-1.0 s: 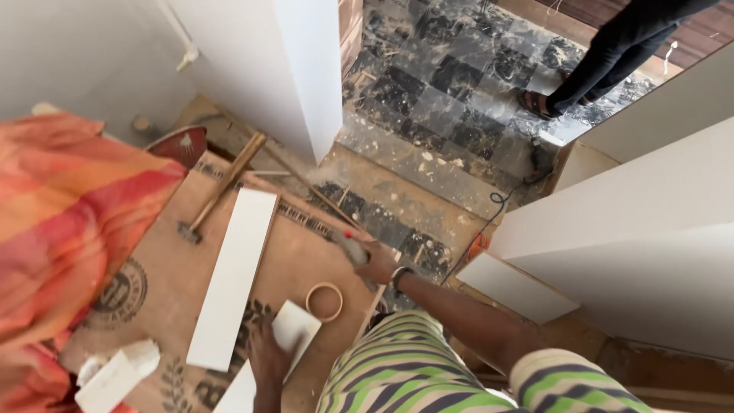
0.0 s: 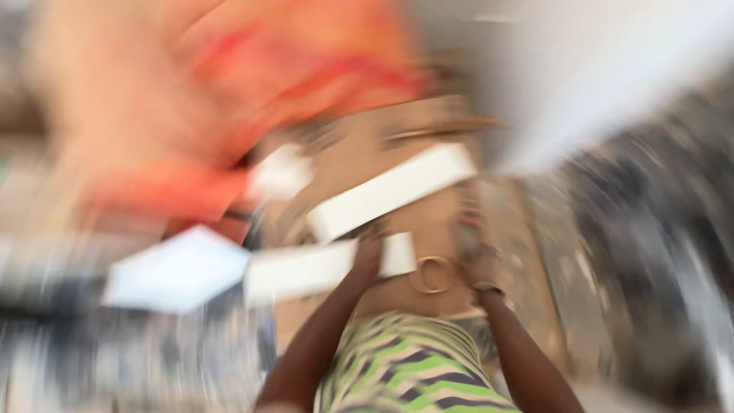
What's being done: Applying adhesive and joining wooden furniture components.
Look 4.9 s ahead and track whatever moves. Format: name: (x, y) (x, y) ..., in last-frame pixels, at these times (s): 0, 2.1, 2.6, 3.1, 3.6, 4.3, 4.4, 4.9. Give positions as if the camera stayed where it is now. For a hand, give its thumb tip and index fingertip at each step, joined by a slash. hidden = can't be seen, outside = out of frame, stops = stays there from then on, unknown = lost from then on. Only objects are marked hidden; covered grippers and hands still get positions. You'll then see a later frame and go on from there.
white laminated board strip with tape marks: (329, 268) hidden hidden hidden (378, 242) stops
chisel with blue and red handle: hidden outside outside outside outside (300, 319) (337, 301) (525, 351)
metal hand plane with red handles: (468, 229) hidden hidden hidden hidden (501, 183) stops
left hand: (388, 281)/(382, 231) outside outside outside outside (316, 321)/(310, 307) (361, 328)/(357, 310) (425, 308)/(438, 259)

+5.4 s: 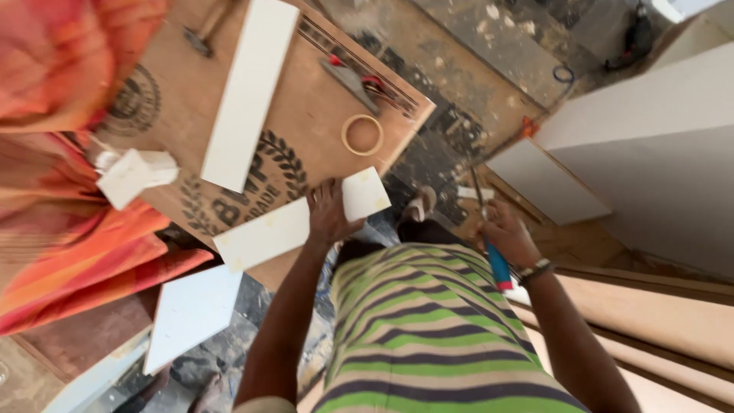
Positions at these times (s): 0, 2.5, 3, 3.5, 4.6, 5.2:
white laminated board strip with tape marks: (303, 220) hidden hidden (262, 159) (256, 187) (259, 183)
chisel with blue and red handle: (490, 233) (369, 232) (375, 234) (334, 249) (347, 283) (346, 273)
right hand: (482, 222)/(482, 209) (366, 216)/(364, 208) (368, 221)/(362, 218) (328, 240)/(322, 227) (347, 273)/(355, 246) (346, 267)/(352, 243)

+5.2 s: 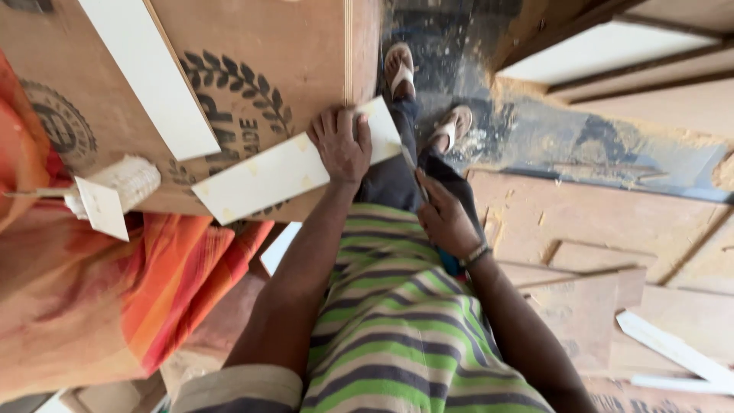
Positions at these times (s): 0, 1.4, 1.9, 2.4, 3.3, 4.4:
white laminated board strip with tape marks: (298, 163) (307, 169) (308, 174) stops
chisel with blue and red handle: (430, 211) (433, 207) (430, 203) (428, 204) (434, 207) (538, 196)
left hand: (363, 115)/(354, 111) (399, 157)/(362, 109) (398, 162)/(364, 111) (399, 167)/(369, 116) (398, 174)/(371, 124) (396, 145)/(364, 98)
right hand: (425, 208)/(418, 175) (426, 197)/(423, 165) (423, 193)/(419, 161) (418, 194)/(415, 162) (423, 186)/(415, 154) (534, 171)/(537, 139)

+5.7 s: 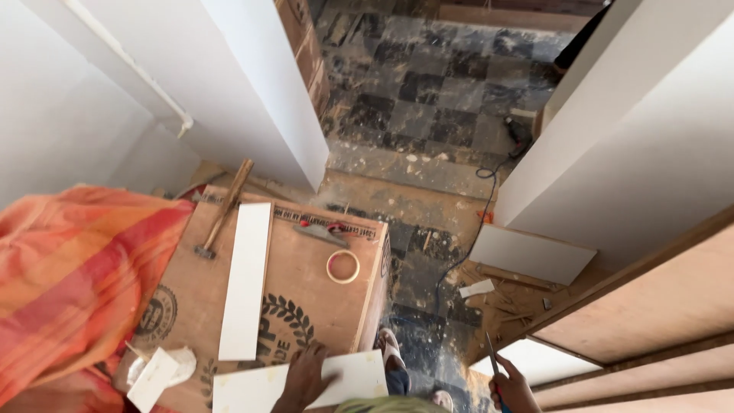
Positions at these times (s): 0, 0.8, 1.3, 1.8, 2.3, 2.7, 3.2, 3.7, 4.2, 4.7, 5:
white laminated board strip with tape marks: (299, 387) (314, 376) (315, 382) (324, 386) (324, 373) (330, 377) (346, 382) stops
chisel with blue and red handle: (499, 383) (517, 381) (479, 393) (457, 411) (471, 410) (456, 385) (449, 329) (401, 284) (396, 284) (388, 294) (396, 293)
left hand: (338, 367)/(322, 350) (333, 370)/(328, 355) (374, 363)/(344, 330) (374, 382)/(353, 338) (359, 332)/(348, 336) (382, 359)/(355, 325) (401, 362)/(369, 330) (406, 359)/(370, 326) (404, 355)/(371, 323) stops
right hand: (495, 372)/(493, 354) (504, 368)/(497, 344) (468, 378)/(461, 354) (437, 385)/(430, 361) (462, 391)/(451, 368) (452, 382)/(441, 374) (446, 347)/(441, 334) (393, 282)/(393, 287) (387, 282)/(391, 291) (381, 294)/(386, 297) (382, 294)/(386, 297)

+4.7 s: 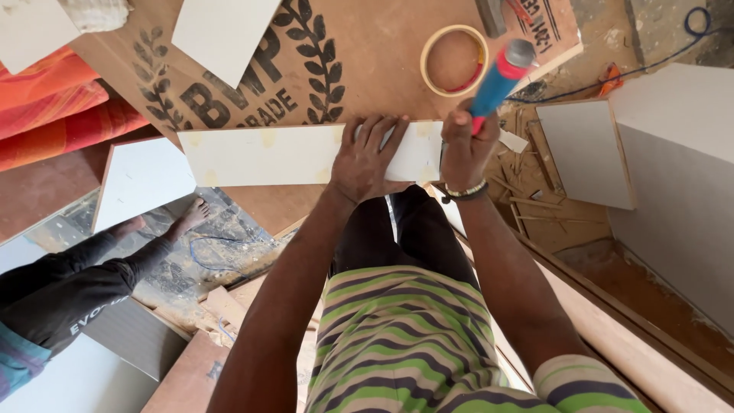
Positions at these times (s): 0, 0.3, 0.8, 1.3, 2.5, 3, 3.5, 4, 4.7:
white laminated board strip with tape marks: (311, 155) (313, 161) (312, 154) (310, 158) (290, 160) (274, 198) (274, 196) (281, 220) (280, 184)
chisel with blue and red handle: (477, 123) (488, 132) (479, 132) (524, 164) (551, 225) (548, 242) (555, 248) (551, 261) (476, 264)
left hand: (408, 189)/(403, 120) (408, 186)/(401, 119) (409, 185)/(401, 121) (410, 181)/(402, 115) (393, 189)/(397, 181) (422, 204)/(416, 200) (413, 203)/(390, 208) (396, 220)/(396, 213) (310, 236)/(308, 226)
right hand: (470, 117)/(464, 119) (470, 117)/(463, 118) (466, 129)/(457, 130) (512, 162)/(502, 157) (549, 218)/(547, 211) (548, 235)/(540, 226) (552, 240)/(538, 241) (545, 254)/(532, 258) (465, 261)/(463, 262)

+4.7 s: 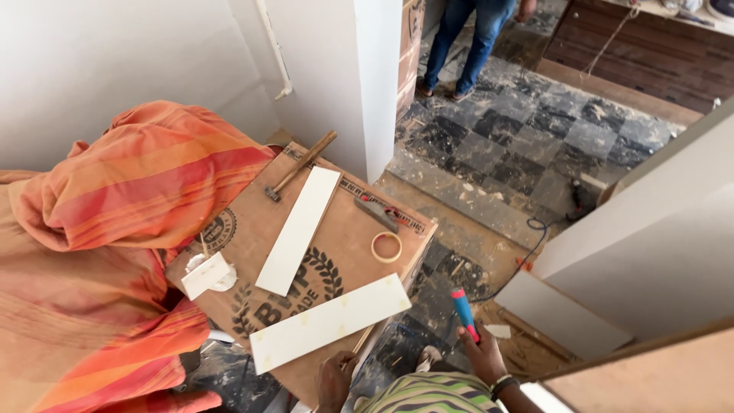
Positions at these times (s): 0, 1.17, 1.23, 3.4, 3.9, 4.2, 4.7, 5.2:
white laminated board strip with tape marks: (330, 322) (319, 333) (316, 332) (305, 287) (339, 296) (333, 290) (346, 291) (349, 298)
chisel with blue and red handle: (471, 330) (470, 317) (474, 315) hidden (519, 281) (530, 328) (510, 287) (478, 278)
left hand: (356, 358)/(353, 355) (292, 340)/(257, 370) (284, 342)/(247, 372) (293, 249)/(289, 235) (395, 240)/(394, 238) (399, 277)/(387, 233) (403, 290)/(394, 250) (414, 294)/(414, 267)
right hand: (460, 329)/(466, 338) (461, 311)/(457, 301) (468, 317)/(463, 305) (598, 275)/(634, 229) (508, 289)/(512, 251) (515, 326)/(517, 297) (503, 299)/(487, 268) (467, 279)/(454, 246)

